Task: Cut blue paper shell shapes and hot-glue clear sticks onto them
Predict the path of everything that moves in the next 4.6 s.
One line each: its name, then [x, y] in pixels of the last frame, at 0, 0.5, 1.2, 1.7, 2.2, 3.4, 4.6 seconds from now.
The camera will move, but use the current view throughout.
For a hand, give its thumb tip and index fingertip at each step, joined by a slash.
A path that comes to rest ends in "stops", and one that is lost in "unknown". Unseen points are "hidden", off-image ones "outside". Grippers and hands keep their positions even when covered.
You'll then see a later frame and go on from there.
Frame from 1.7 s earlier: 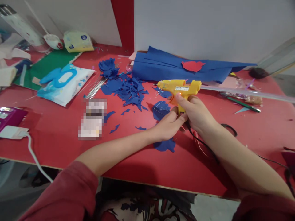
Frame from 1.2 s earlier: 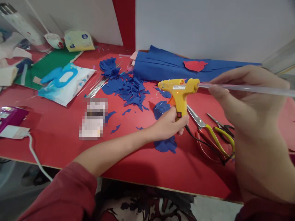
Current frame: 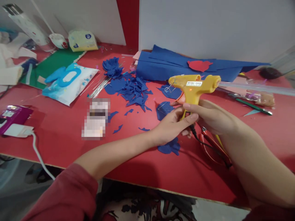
yellow hot glue gun with glue stick: [194, 87] [197, 82] [190, 100] [187, 103] [186, 105] [184, 104] [182, 105]
left hand: [202, 112]/[193, 120] [189, 133]/[191, 126] [164, 130]/[166, 124] [164, 130]/[164, 125] stops
right hand: [178, 106]/[179, 116] [188, 101]/[186, 103] [194, 116]/[193, 116] [189, 118]/[196, 120] [190, 118]/[195, 119] [186, 118]/[191, 118] [186, 119]/[189, 119]

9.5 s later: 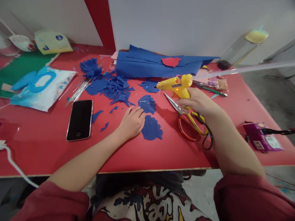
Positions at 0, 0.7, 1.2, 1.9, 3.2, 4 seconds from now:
yellow hot glue gun with glue stick: [178, 85] [182, 97] [193, 93] [184, 94] stops
plain blue paper shell: [151, 128] [152, 131] [150, 130] [152, 127] [170, 97] [154, 110]
left hand: [144, 119]/[145, 115] [148, 130]/[151, 129] [145, 125]/[149, 129] [146, 128]/[153, 124] [145, 124]/[147, 116] [148, 128]/[147, 130]
right hand: [175, 104]/[181, 104] [174, 109]/[172, 106] [183, 100]/[186, 105] unknown

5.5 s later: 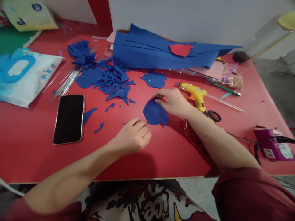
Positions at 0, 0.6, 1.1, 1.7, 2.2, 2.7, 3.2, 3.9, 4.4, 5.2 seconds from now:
left hand: [150, 134]/[146, 135] [147, 131]/[146, 129] [146, 130]/[148, 127] [146, 130]/[148, 128] [146, 131]/[148, 128] [146, 131]/[148, 127] [146, 131]/[148, 127] [146, 131]/[148, 127] [148, 132]/[148, 128] [149, 133]/[150, 131]
right hand: [157, 100]/[151, 100] [156, 101]/[150, 101] [157, 101]/[150, 101] [157, 101]/[150, 102] [157, 101]/[150, 102] [156, 101]/[150, 101] [156, 101]/[152, 99] [159, 99]/[155, 97] [147, 137]/[143, 115] [146, 128]/[142, 112]

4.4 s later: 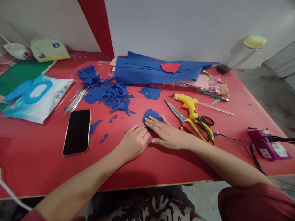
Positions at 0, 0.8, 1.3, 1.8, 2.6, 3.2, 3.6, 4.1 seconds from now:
plain blue paper shell: [153, 118] [153, 118] [153, 118] [153, 118] [149, 124] [149, 124] [149, 121] [148, 121]
left hand: [149, 138]/[149, 135] [149, 140]/[151, 138] [150, 144]/[152, 142] [143, 133]/[143, 134] [141, 130]/[143, 123] [142, 131]/[142, 126] stops
right hand: [148, 143]/[144, 123] [146, 135]/[143, 121] [145, 132]/[143, 121] [143, 137]/[140, 121] [148, 142]/[144, 117] [148, 141]/[146, 116] [147, 143]/[144, 118] [145, 146]/[143, 121]

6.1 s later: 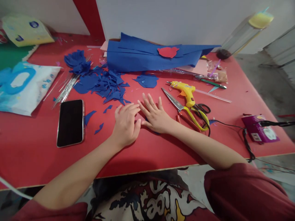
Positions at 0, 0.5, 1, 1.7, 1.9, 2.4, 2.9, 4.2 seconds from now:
plain blue paper shell: [155, 121] [158, 122] [155, 121] [154, 120] [154, 120] [153, 118] [153, 117] [153, 114]
left hand: [138, 119]/[141, 110] [146, 129]/[150, 121] [147, 131]/[149, 121] [147, 130]/[150, 121] [147, 130]/[149, 121] [147, 128]/[150, 119] [147, 129]/[150, 120] [146, 128]/[148, 119]
right hand: [137, 122]/[137, 100] [157, 107]/[153, 95] [158, 121]/[148, 116] [154, 122]/[148, 113] [151, 124]/[148, 112] [156, 122]/[151, 117] stops

